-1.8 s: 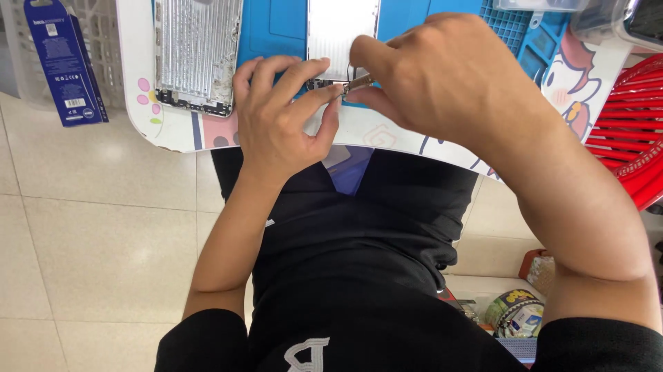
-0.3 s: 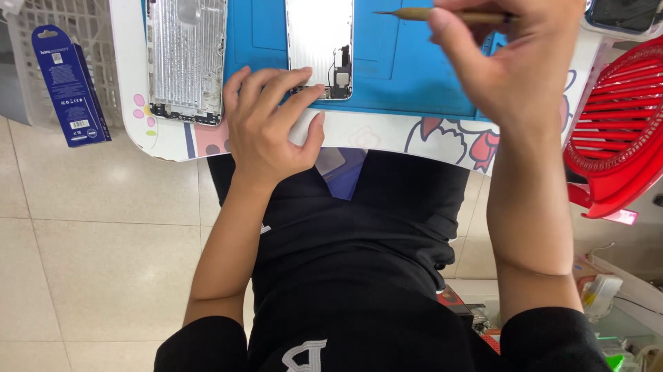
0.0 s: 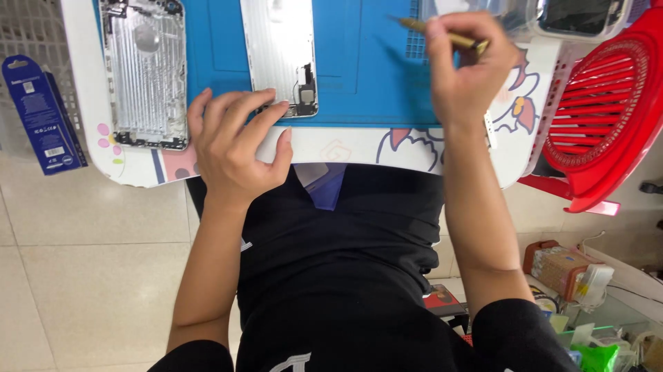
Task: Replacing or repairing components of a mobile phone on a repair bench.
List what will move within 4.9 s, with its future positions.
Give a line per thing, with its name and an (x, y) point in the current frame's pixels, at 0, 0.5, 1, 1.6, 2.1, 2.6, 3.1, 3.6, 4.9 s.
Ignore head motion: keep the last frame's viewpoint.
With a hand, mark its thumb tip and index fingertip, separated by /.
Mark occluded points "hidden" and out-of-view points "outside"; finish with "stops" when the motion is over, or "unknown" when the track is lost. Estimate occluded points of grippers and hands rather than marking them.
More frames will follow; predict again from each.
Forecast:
gold precision screwdriver: (443, 35) (417, 51) (391, 91) (387, 91) (387, 91) (385, 90) (384, 91) (386, 71) (314, 95)
silver phone housing with speaker module: (280, 46) (286, 32) (284, 34) (284, 40) (286, 42) (286, 44) (288, 47) (275, 67) (263, 62)
left hand: (288, 130)/(285, 109) (324, 97)/(328, 77) (346, 114)/(338, 97) (342, 109)/(334, 107) (342, 110)/(333, 110) (341, 110)/(329, 114) (349, 121)/(331, 102) (260, 116)/(273, 91) (255, 133)/(266, 93)
right hand: (430, 28)/(436, 31) (412, 40)/(416, 47) (387, 83)/(388, 87) (384, 83)/(385, 87) (382, 83)/(383, 86) (381, 82)/(382, 85) (383, 81)/(384, 84) (380, 69)/(381, 69) (293, 101)/(301, 89)

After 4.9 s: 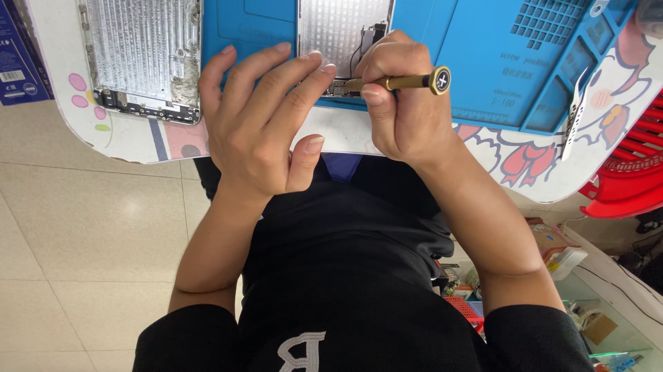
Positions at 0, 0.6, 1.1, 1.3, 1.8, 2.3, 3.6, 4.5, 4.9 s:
gold precision screwdriver: (392, 83) (385, 95) (376, 112) (377, 106) (378, 91) (386, 92) hidden (576, 126) (530, 96)
silver phone housing with speaker module: (344, 31) (348, 27) (342, 14) outside stops
left hand: (312, 133)/(327, 68) (323, 128)/(328, 69) (323, 129)/(325, 78) (326, 262)/(337, 238) outside outside (392, 285)/(410, 284) (382, 260)/(390, 244) (397, 165)/(415, 146)
right hand: (362, 86)/(373, 70) (343, 90)/(363, 78) (340, 117)/(375, 101) (345, 111)/(379, 95) (376, 97)/(410, 90) (379, 95)/(412, 92) (357, 96)/(388, 98) (547, 147)/(561, 128) (502, 130)/(521, 108)

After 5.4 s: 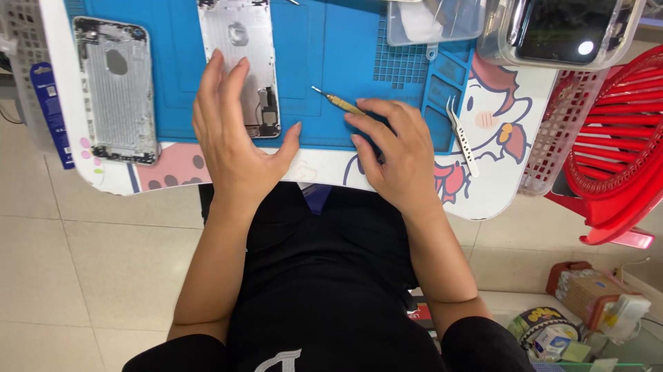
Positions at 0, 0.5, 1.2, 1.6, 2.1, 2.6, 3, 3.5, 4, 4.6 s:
gold precision screwdriver: (352, 111) (355, 112) (360, 106) (360, 104) (363, 108) (354, 119) (364, 125) (352, 118) stops
silver phone housing with speaker module: (245, 64) (245, 64) (285, 88) (281, 84) (281, 85) (277, 83) (283, 89) (280, 84) stops
left hand: (298, 128)/(247, 71) (307, 140)/(276, 86) (319, 145)/(312, 101) (317, 142)/(313, 101) (316, 137)/(305, 98) (302, 158)/(292, 99) (298, 170)/(307, 123) (251, 152)/(256, 103) (249, 119)/(269, 96) (232, 122)/(264, 107)
right hand: (355, 138)/(352, 118) (370, 136)/(360, 116) (379, 127)/(369, 112) (384, 112)/(369, 105) (387, 113)/(370, 115) (343, 130)/(361, 109) (380, 124)/(392, 104) (358, 125)/(359, 108) (356, 130)/(361, 109) (353, 129)/(355, 107)

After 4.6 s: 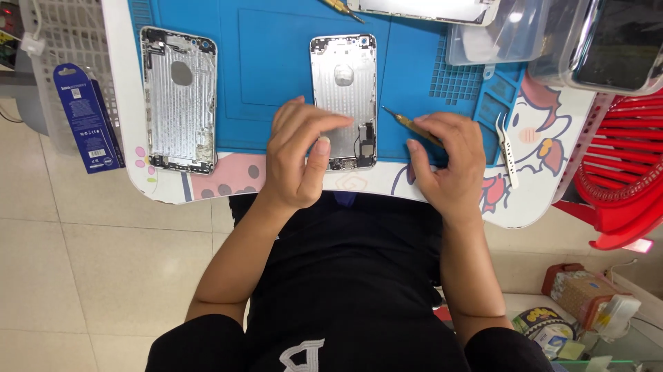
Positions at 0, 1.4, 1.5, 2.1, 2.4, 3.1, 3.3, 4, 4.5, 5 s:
gold precision screwdriver: (418, 130) (432, 135) (432, 135) (437, 131) (442, 129) (374, 128) (295, 120) (317, 130) (309, 135) (307, 132)
worn silver phone housing: (180, 100) (169, 93) (172, 95) (153, 106) (192, 133) (269, 150) (269, 152) (274, 160) stops
left hand: (324, 140)/(343, 123) (220, 120)/(102, 57) (212, 120)/(100, 53) (170, 114)/(154, 93) (152, 118)/(182, 75) (194, 124)/(285, 101) (197, 124)/(263, 76) (214, 120)/(291, 99) (217, 125)/(289, 99) (216, 128)/(287, 94)
right hand: (412, 141)/(421, 123) (450, 135)/(440, 126) (451, 134)/(440, 126) (455, 129)/(442, 123) (459, 127)/(446, 116) (374, 131)/(374, 118) (302, 123)/(298, 111) (302, 133)/(324, 119) (300, 145)/(315, 124) (298, 136)/(313, 120)

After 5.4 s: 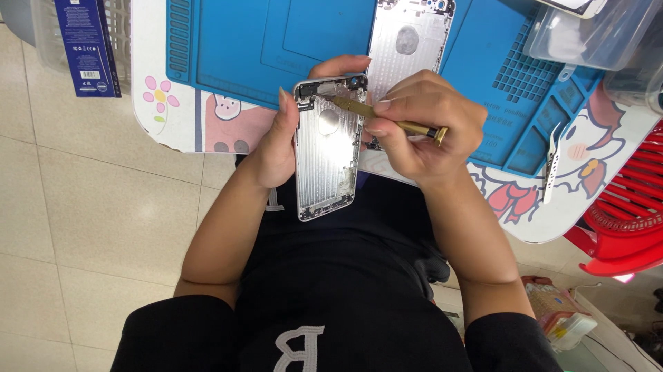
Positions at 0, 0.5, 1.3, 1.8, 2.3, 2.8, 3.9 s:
gold precision screwdriver: (383, 118) (346, 98) (342, 90) (343, 87) (387, 86) outside hidden
worn silver phone housing: (328, 146) (330, 150) (327, 150) (326, 151) (319, 144) (302, 138) (301, 142)
left hand: (275, 91)/(356, 66) (281, 82)/(368, 68) (276, 66)/(367, 64) (275, 66)/(366, 59) (261, 58)/(355, 50) (216, 71)/(318, 45) (217, 74)/(321, 53)
right hand: (368, 115)/(393, 105) (353, 103)/(363, 90) (351, 104)/(328, 62) (347, 98)/(347, 80) (375, 93)/(366, 76) outside (373, 22)/outside

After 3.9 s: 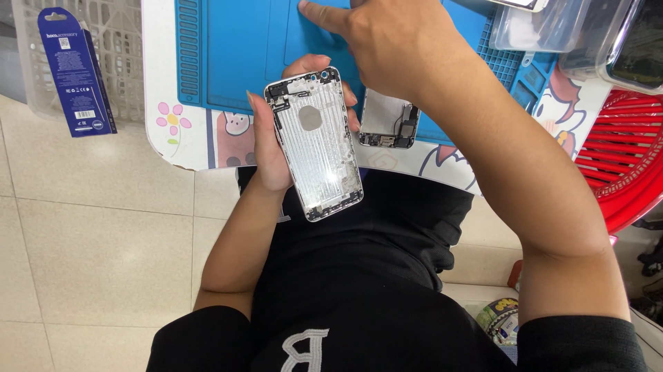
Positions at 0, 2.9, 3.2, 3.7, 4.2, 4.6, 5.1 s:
gold precision screwdriver: hidden hidden (407, 63) (387, 91) (370, 113) (369, 111) (348, 93)
worn silver phone housing: (315, 145) (321, 140) (322, 139) (325, 138) stops
left hand: (241, 93)/(325, 69) (251, 87)/(332, 66) (253, 86)/(331, 61) (271, 75)/(349, 74) (281, 76)/(357, 74) (279, 75)/(356, 73) (285, 71)/(362, 68)
right hand: (362, 40)/outside outside/(382, 5) (390, 64)/(396, 47) (382, 89)/(376, 85) (362, 106)/(360, 104) (360, 103)/(358, 100) (344, 98)/(354, 86)

